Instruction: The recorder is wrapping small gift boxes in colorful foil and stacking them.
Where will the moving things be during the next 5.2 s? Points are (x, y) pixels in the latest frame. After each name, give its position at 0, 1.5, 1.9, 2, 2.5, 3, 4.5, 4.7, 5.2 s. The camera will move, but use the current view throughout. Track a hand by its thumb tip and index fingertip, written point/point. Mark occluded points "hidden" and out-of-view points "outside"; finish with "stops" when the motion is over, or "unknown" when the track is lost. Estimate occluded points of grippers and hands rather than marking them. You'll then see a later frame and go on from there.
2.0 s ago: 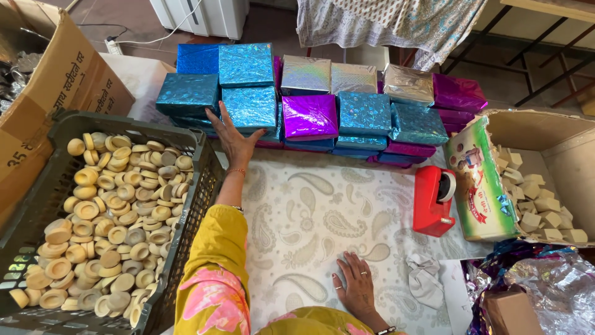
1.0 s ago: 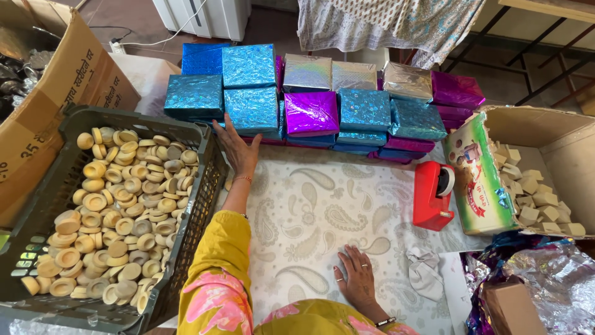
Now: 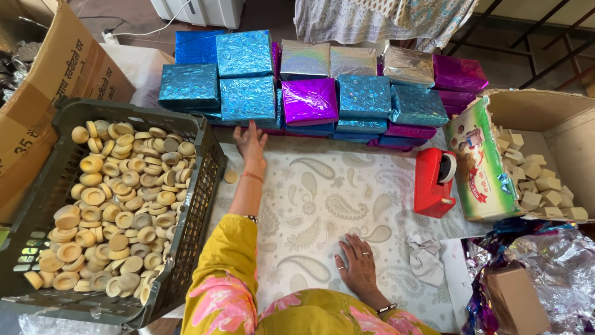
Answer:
purple foil-wrapped box: (310, 101) (310, 101) (310, 101) (310, 101) (310, 101) (307, 102) (310, 44) stops
left hand: (252, 124)/(239, 125) (266, 113)/(245, 117) (262, 132)/(243, 130) (269, 160)/(252, 151) (266, 202)/(256, 187) stops
right hand: (338, 258)/(342, 242) (336, 257)/(340, 240) (336, 257)/(340, 241) (335, 257)/(339, 241) (335, 238)/(340, 227) (331, 117)/(329, 122) (330, 51)/(331, 59) (331, 53)/(333, 62) (351, 102)/(361, 87)

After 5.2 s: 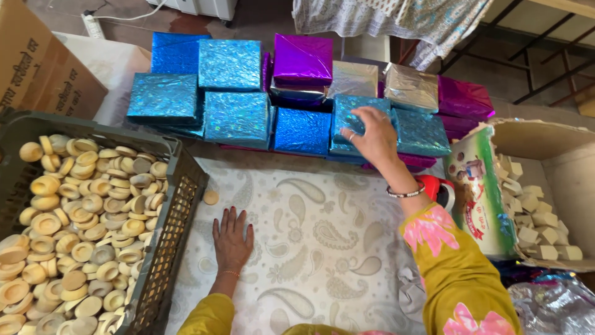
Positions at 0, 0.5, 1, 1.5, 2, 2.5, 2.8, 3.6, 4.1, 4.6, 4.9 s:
light blue foil-wrapped box: (353, 117) (353, 117) (353, 117) (357, 119) (355, 123) (366, 98) (366, 72) (355, 74) stops
light blue foil-wrapped box: (420, 132) (420, 132) (420, 132) (420, 132) (420, 132) (420, 132) (420, 132) (420, 132) (414, 132) (440, 107) (430, 79)
right hand: (345, 128)/(357, 112) (356, 144)/(356, 115) (362, 137)/(360, 125) (360, 130)/(385, 113) (359, 134)/(389, 118) (385, 101)/(399, 93) (386, 74)/(393, 72) (419, 91)/(428, 93) (424, 132)/(438, 138) (462, 114)/(461, 115) (454, 84)/(451, 87)

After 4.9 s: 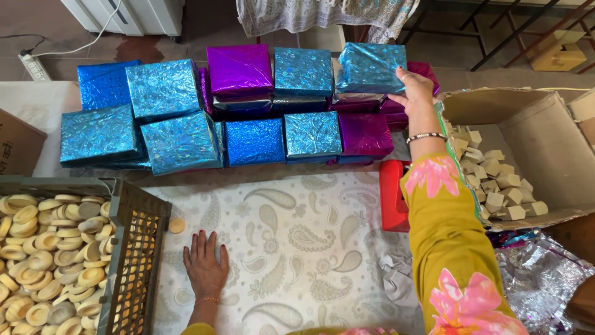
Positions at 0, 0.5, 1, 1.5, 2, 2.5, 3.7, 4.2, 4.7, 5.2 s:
light blue foil-wrapped box: (371, 68) (363, 67) (363, 73) (363, 73) (349, 161) (292, 287) (310, 295) (309, 290) stops
left hand: (222, 247)/(213, 233) (222, 247)/(212, 234) (221, 246)/(213, 232) (221, 247)/(212, 233) (222, 247)/(212, 232) (287, 286)/(268, 246) (309, 280)/(304, 268) (308, 276)/(301, 258) (310, 275)/(311, 265) (308, 275)/(309, 265)
right hand: (398, 68)/(397, 72) (389, 66)/(390, 71) (390, 73)/(393, 83) (393, 74)/(392, 80) (395, 138)/(392, 141) (318, 241)/(314, 246) (320, 263)/(321, 252) (319, 265)/(316, 259) (320, 266)/(319, 258) (316, 278)/(314, 269)

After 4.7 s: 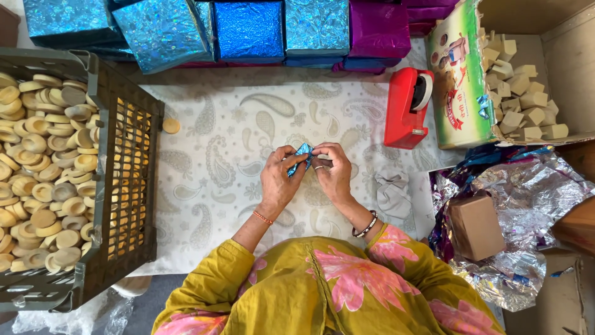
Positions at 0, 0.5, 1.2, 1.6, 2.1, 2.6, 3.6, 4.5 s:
light blue foil-wrapped box: (299, 159) (299, 160) (303, 161) (304, 161) (304, 161) (304, 161) (302, 162) (309, 166)
left hand: (304, 166)/(305, 156) (302, 164)/(303, 154) (304, 164)/(306, 158) (305, 164)/(306, 158) (304, 164)/(305, 157) (304, 165)/(305, 158) (302, 166)/(303, 159) (313, 174)/(314, 165)
right hand: (315, 160)/(314, 151) (310, 168)/(308, 158) (430, 129)/(435, 129) (423, 124)/(424, 125) (425, 125)/(425, 124) (426, 133)/(428, 128) (419, 139)/(426, 138) (325, 166)/(336, 161)

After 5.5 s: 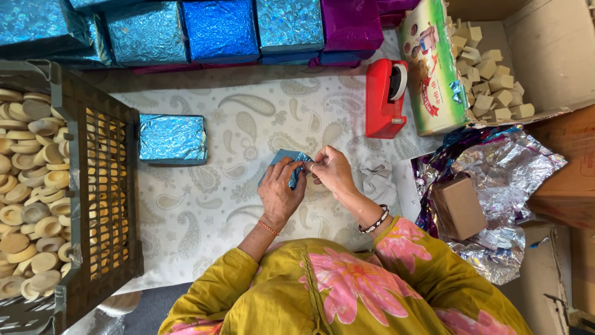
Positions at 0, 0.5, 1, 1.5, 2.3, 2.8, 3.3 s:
light blue foil-wrapped box: (291, 166) (286, 163) (283, 161) (276, 160) (276, 161) (283, 157) (302, 128)
left hand: (301, 172)/(299, 164) (289, 169)/(284, 157) (291, 172)/(280, 156) (258, 154)/(243, 138) (224, 153)/(250, 155) (257, 163)/(258, 148) (262, 144)/(252, 127)
right hand: (307, 164)/(316, 163) (293, 161)/(300, 162) (304, 167)/(302, 168) (313, 173)/(309, 170) (307, 178)/(311, 152) (322, 166)/(326, 145) (335, 144)/(329, 138)

